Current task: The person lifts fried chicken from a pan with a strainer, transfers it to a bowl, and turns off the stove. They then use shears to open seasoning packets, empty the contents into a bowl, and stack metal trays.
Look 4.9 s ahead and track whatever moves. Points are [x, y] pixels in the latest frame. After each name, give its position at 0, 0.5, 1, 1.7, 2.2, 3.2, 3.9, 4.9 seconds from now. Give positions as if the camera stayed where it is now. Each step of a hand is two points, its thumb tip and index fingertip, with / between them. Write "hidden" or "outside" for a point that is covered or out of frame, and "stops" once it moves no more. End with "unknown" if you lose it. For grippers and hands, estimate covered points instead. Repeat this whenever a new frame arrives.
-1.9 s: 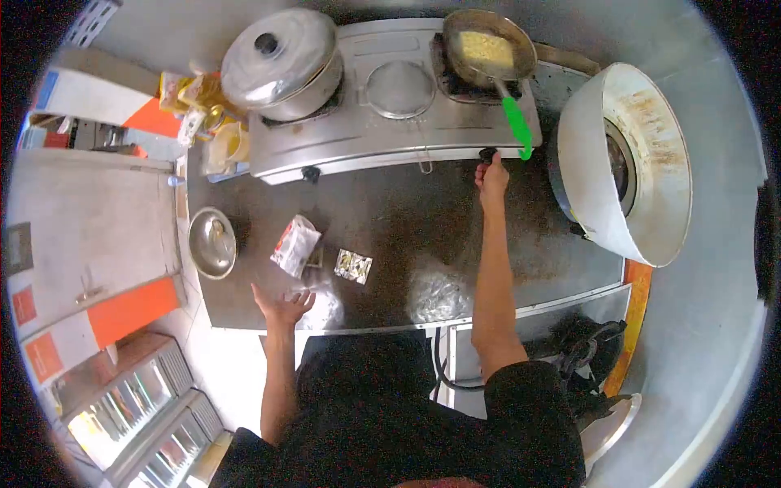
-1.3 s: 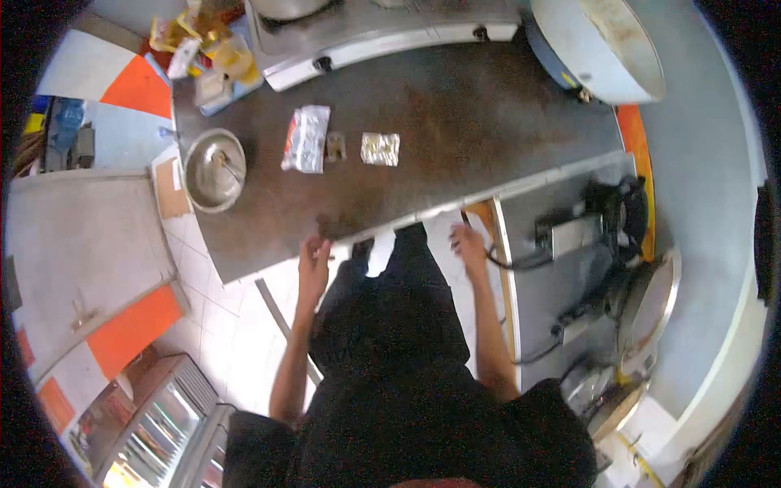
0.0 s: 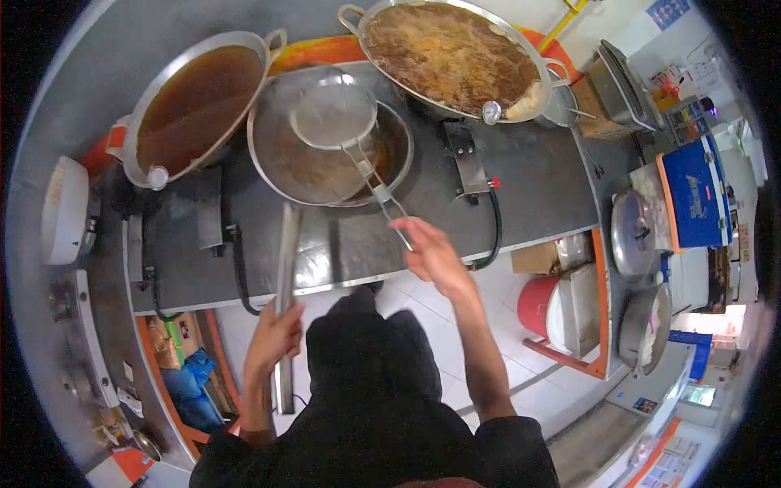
large long-handled wire strainer: [305, 159] outside [446, 18] [460, 39] [482, 45] [466, 67] [495, 41] [492, 31]
small fine-mesh skimmer: [337, 117] [535, 28] [544, 85] [539, 79] [499, 31] [505, 23] [486, 14] [467, 3]
batch of fried chicken pieces: [449, 55] [449, 55] [449, 55] [449, 55] [449, 43] [439, 46] [439, 40] [445, 30]
left hand: [301, 304]/[296, 311] [376, 85]/[357, 90] [416, 62]/[409, 84] [447, 84]/[451, 89] [496, 75]/[491, 79] [473, 83]/[505, 112] [500, 91]/[494, 93] [477, 79]/[479, 81]
right hand: [410, 224]/[393, 229] [588, 116]/[584, 100] [602, 80]/[597, 84] [571, 70]/[563, 75] [549, 66]/[550, 64] [492, 89]/[489, 81] [548, 63]/[541, 57] [538, 43]/[528, 34]

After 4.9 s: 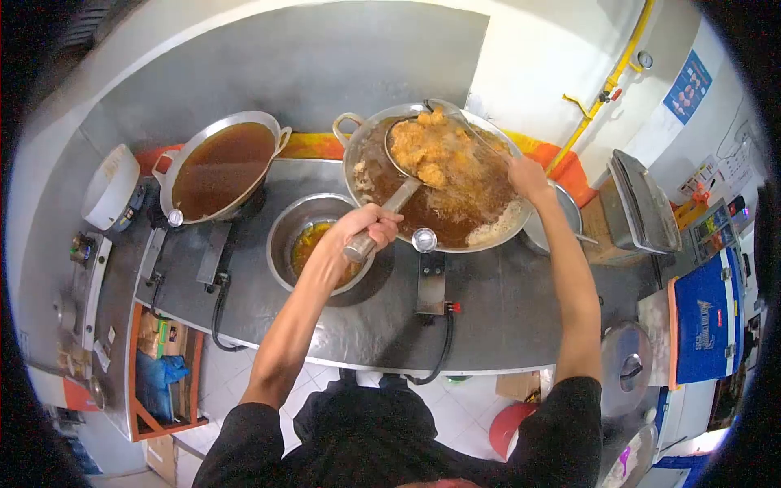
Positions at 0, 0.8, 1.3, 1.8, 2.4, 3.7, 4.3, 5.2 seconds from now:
large long-handled wire strainer: [425, 159] [414, 168] [356, 175] [270, 230] [253, 271] [279, 252] [268, 255] [269, 244]
small fine-mesh skimmer: [449, 118] [474, 96] [499, 130] [495, 206] [425, 184] [344, 178] [288, 203] [288, 192]
batch of fried chicken pieces: [430, 146] [417, 157] [354, 165] [258, 227] [239, 268] [268, 246] [256, 248] [258, 238]
fried chicken pieces, small scoop: hidden hidden hidden [466, 182] [424, 170] [354, 162] [304, 194] hidden
left hand: [397, 210]/[401, 212] [374, 267]/[385, 257] [311, 320]/[325, 301] [269, 387]/[273, 365] [277, 400]/[277, 382] [284, 360]/[290, 352] [276, 367]/[282, 359] [275, 362]/[280, 354]
right hand: [513, 163]/[505, 151] [544, 169]/[541, 159] [551, 200]/[550, 190] [542, 228]/[536, 228] [466, 205]/[459, 205] [431, 240]/[423, 243] [363, 277]/[358, 277] [343, 279]/[345, 265]

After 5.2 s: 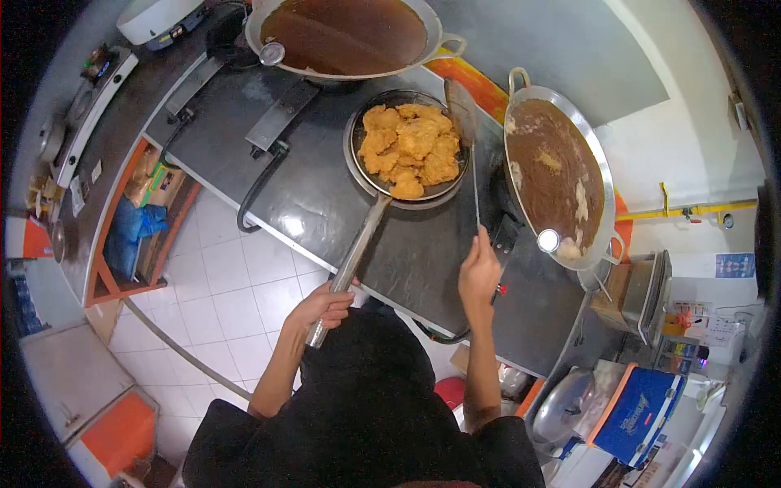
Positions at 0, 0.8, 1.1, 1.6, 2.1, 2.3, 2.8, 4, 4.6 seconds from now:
large long-handled wire strainer: [405, 155] [417, 158] [419, 159] [422, 160] [422, 158] [420, 158] [411, 159] [400, 158] [412, 159]
small fine-mesh skimmer: [461, 116] [606, 181] [581, 210] [551, 161] [566, 151] [570, 159] [495, 120] [420, 121] [429, 120]
batch of fried chicken pieces: [410, 148] [422, 149] [424, 150] [428, 151] [426, 150] [424, 150] [416, 151] [405, 154] [416, 153]
single fried chicken piece: hidden hidden hidden [537, 146] [548, 132] [551, 142] [477, 105] [446, 144] [447, 143]
left hand: [353, 295]/[358, 285] [359, 290]/[363, 281] [366, 293]/[369, 284] [369, 295]/[371, 284] [367, 294]/[370, 283] [366, 294]/[370, 284] [358, 288]/[364, 282] [360, 292]/[364, 283] [338, 270]/[357, 279]
right hand: [478, 240]/[483, 226] [604, 265]/[608, 256] [593, 250]/[590, 245] [581, 223]/[573, 215] [591, 228]/[582, 224] [594, 248]/[585, 243] [566, 245]/[554, 241] [456, 231]/[462, 208] [435, 233]/[430, 226]

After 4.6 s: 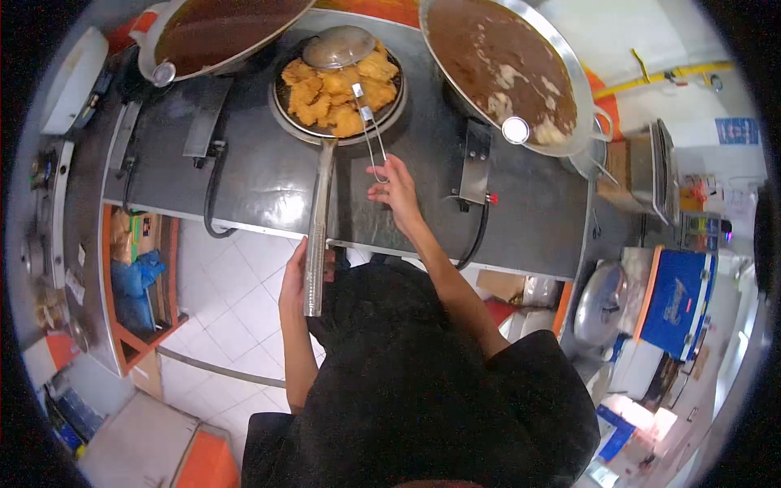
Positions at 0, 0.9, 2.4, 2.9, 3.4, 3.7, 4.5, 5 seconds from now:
black-handled scissors: hidden hidden hidden hidden [602, 224] [592, 222] [479, 329] [308, 425]
left hand: [302, 238]/[326, 239] [314, 228]/[325, 228] [300, 301]/[304, 304] [305, 297]/[308, 299] [346, 320]/[348, 319] [379, 375]/[376, 376] [390, 379]/[383, 375] [319, 422]/[320, 416]
right hand: [389, 162]/[385, 157] [441, 198]/[437, 204] [459, 205]/[467, 213] [459, 211]/[464, 216] [571, 241]/[573, 240] [592, 226]/[596, 222] [527, 259]/[524, 250] [319, 423]/[309, 412]

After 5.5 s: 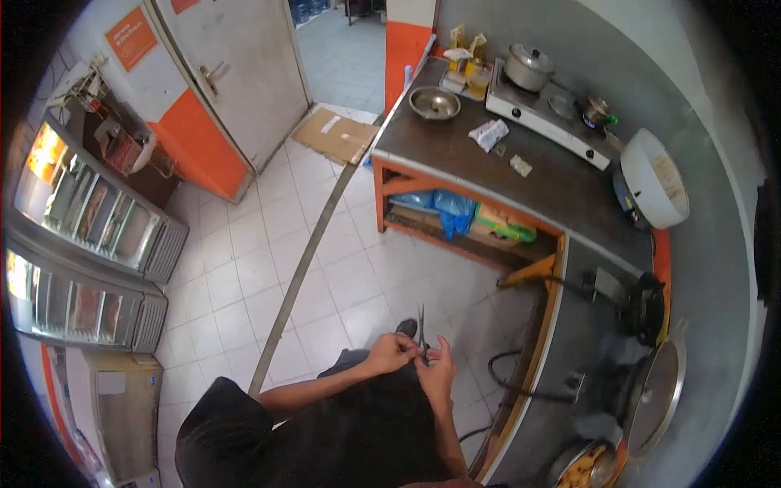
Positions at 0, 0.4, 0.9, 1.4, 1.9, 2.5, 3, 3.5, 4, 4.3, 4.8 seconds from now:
black-handled scissors: [422, 338] [519, 267] [541, 234] [560, 195] [557, 181] [557, 181] [557, 181] [557, 181] [557, 181] [552, 191] [528, 167]
silver foil seasoning packet: [520, 165] [520, 165] [524, 162] [532, 166] [539, 158] [548, 155] [562, 166] [530, 146] [518, 150] [504, 134] [468, 112]
shallow steel bowl: [434, 104] [434, 104] [434, 104] [434, 104] [434, 104] [434, 104] [435, 104] [447, 127] stops
metal spoon: hidden hidden [452, 102] [452, 102] [452, 102] [452, 102] [445, 105] [458, 126] stops
left hand: [419, 351]/[413, 350] [502, 205]/[502, 208] [516, 168]/[519, 167] [525, 165]/[530, 159] [536, 159]/[528, 158] [446, 128]/[446, 133] [420, 125]/[423, 125] [500, 140]/[498, 147] [520, 151]/[515, 153] [504, 135]/[501, 136] [471, 114]/[462, 115]
right hand: [418, 355]/[438, 337] [510, 279]/[517, 275] [542, 235]/[545, 240] [557, 203]/[563, 202] [539, 171]/[539, 166] [549, 159]/[547, 161] [545, 162]/[541, 164] [529, 146]/[529, 147] [539, 160]/[537, 164] [557, 202]/[566, 197] [533, 172]/[528, 171]

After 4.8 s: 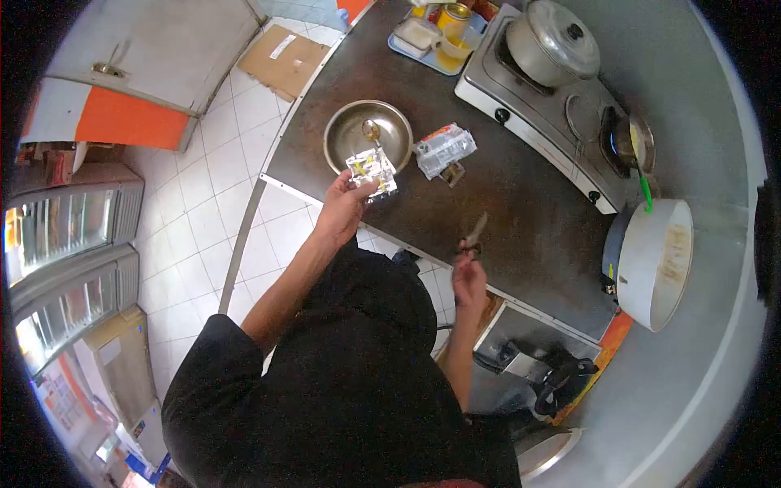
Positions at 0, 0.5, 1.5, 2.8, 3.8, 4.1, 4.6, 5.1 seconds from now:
black-handled scissors: [473, 237] [352, 194] [447, 215] [454, 221] stops
silver foil seasoning packet: [372, 173] [347, 139] [341, 132] [364, 141] [462, 140] [463, 137] [457, 142] hidden
clear seasoning oil sachet: hidden hidden hidden [338, 141] [364, 130] [364, 132] [369, 131] [364, 140]
left hand: [376, 181]/[369, 167] [344, 151]/[341, 140] [339, 134]/[345, 133] [335, 147]/[334, 142] [355, 133]/[359, 120] [356, 131]/[357, 124] [361, 140]/[357, 126] [355, 147]/[352, 140]
right hand: [472, 256]/[470, 244] [339, 215]/[359, 188] [431, 230]/[449, 225] [368, 146]/[371, 147] [473, 138]/[470, 138] [475, 132]/[470, 132] [463, 144]/[459, 146] [378, 125]/[370, 118]

